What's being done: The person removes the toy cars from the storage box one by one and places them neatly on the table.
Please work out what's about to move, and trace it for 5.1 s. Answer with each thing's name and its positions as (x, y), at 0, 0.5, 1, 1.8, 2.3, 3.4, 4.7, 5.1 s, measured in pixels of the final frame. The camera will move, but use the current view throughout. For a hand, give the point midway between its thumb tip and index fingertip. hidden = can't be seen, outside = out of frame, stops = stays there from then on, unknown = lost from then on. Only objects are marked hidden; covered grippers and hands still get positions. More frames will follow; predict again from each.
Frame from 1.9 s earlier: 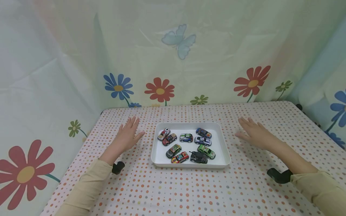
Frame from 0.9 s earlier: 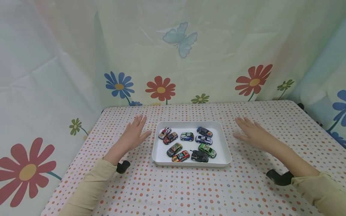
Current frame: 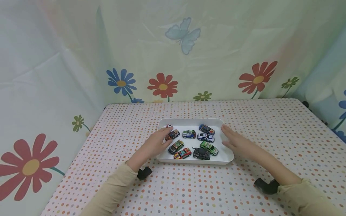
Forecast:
olive green and black toy car: (176, 147) (176, 147) (178, 147) (179, 144) (153, 142) (160, 173) stops
left hand: (181, 134) (186, 141) (186, 144) (188, 145) (163, 139) (169, 171) (193, 149) (195, 154)

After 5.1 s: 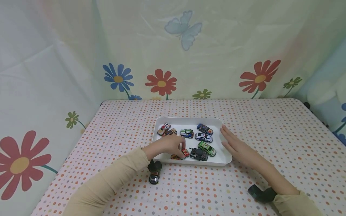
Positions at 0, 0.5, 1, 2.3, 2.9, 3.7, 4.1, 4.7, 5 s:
red and orange toy car: (181, 155) (183, 152) (178, 166) (177, 179) (178, 176) stops
left hand: (192, 154) (194, 152) (188, 163) (187, 176) (187, 173) (172, 126) stops

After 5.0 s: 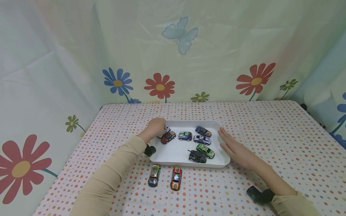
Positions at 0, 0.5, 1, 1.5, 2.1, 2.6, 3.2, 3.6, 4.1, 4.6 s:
white and red toy car: (166, 131) (168, 131) (167, 132) (156, 137) (139, 175) (138, 171) stops
left hand: (171, 131) (173, 130) (175, 132) (164, 135) (147, 173) (145, 169) (143, 163) (157, 146) (160, 146) (160, 146)

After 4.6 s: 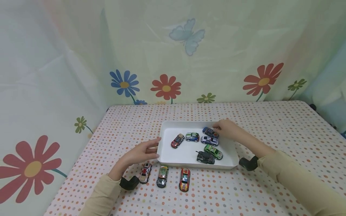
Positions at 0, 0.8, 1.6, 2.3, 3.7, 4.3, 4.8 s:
dark blue toy car: (210, 133) (208, 132) (209, 129) (210, 168) (204, 180) stops
right hand: (221, 129) (218, 133) (218, 129) (219, 172) (215, 186) (221, 147) (219, 148)

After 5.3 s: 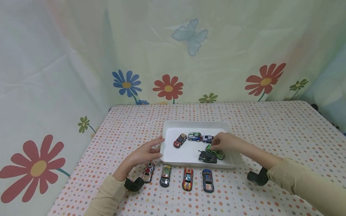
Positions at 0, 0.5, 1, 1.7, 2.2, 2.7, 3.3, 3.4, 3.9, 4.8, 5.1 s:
bright green toy car: (216, 152) (217, 153) (217, 148) (230, 167) (229, 185) stops
right hand: (219, 149) (217, 150) (220, 141) (236, 157) (234, 175) (234, 176) (235, 175) (235, 175) (247, 165) (219, 132) (217, 133)

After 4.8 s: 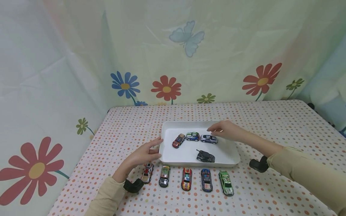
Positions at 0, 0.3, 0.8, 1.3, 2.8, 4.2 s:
white and blue toy car: (209, 139) (209, 139) (208, 139) (208, 139) (253, 160) (243, 180)
right hand: (217, 132) (215, 133) (215, 138) (215, 140) (264, 159) (256, 185)

